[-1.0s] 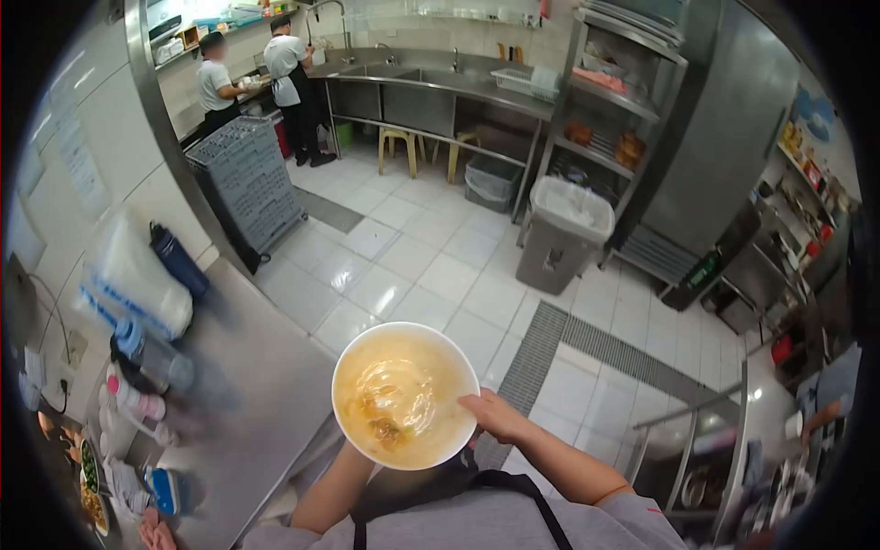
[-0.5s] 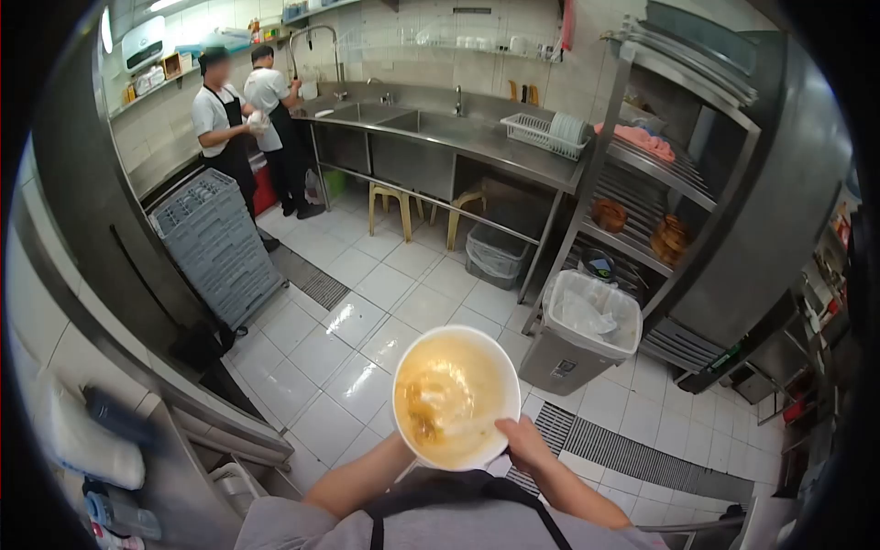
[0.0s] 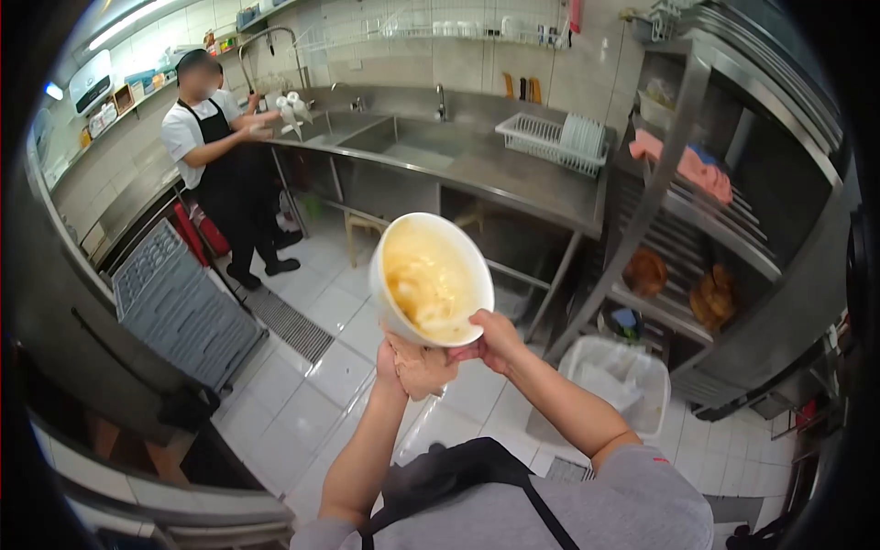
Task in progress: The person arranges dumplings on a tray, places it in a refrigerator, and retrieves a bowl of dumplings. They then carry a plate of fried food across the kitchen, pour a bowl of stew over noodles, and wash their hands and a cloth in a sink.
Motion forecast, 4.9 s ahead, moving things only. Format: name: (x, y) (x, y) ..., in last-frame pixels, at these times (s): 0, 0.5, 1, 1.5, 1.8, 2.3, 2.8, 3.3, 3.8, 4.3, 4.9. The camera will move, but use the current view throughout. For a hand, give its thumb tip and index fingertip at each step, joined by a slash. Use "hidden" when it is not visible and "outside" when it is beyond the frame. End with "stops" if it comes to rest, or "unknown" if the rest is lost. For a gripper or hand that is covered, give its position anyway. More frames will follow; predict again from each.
white bowl with sauce residue: (432, 280) (509, 167) (509, 153) (509, 153) (509, 153) (509, 153) (509, 153) (509, 153) (509, 153) (509, 153) hidden
peach cleaning cloth: hidden (445, 199) (427, 140) (429, 195) (432, 170) (427, 146) (433, 142) (425, 145) (416, 149) (405, 153) (378, 306)
right hand: (474, 318)/(456, 322) (518, 174)/(512, 179) (481, 156)/(480, 159) (460, 166)/(460, 166) (439, 148)/(449, 136) (428, 136)/(429, 136) (432, 134)/(436, 132) (422, 120)/(425, 124) (420, 157)/(422, 160) (406, 150)/(407, 153) (361, 293)/(359, 300)

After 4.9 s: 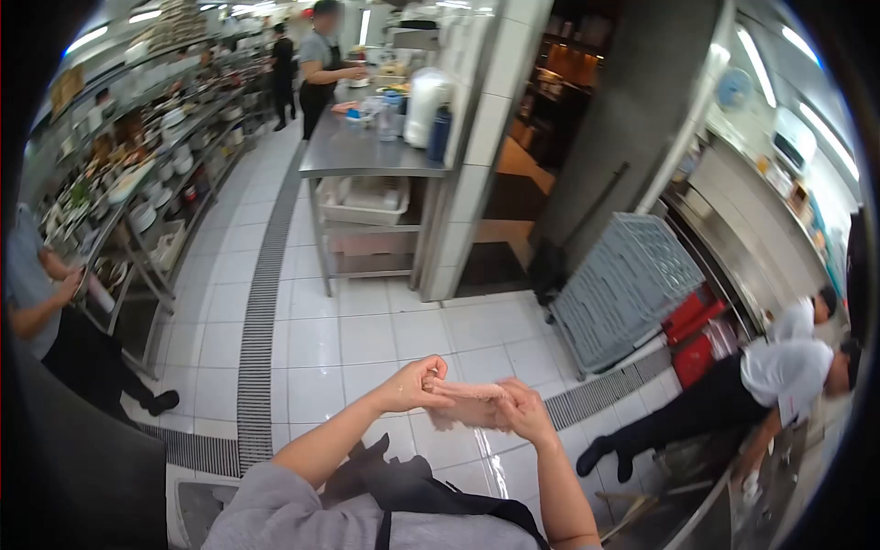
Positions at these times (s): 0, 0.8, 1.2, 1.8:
peach cleaning cloth: (470, 403) (328, 236) (271, 173) (255, 131)
left hand: (448, 400)/(442, 396) (339, 235)/(337, 237) (276, 143)/(272, 138) (237, 136)/(252, 132)
right hand: (497, 399)/(492, 395) (325, 218)/(314, 223) (271, 170)/(263, 172) (252, 130)/(248, 137)

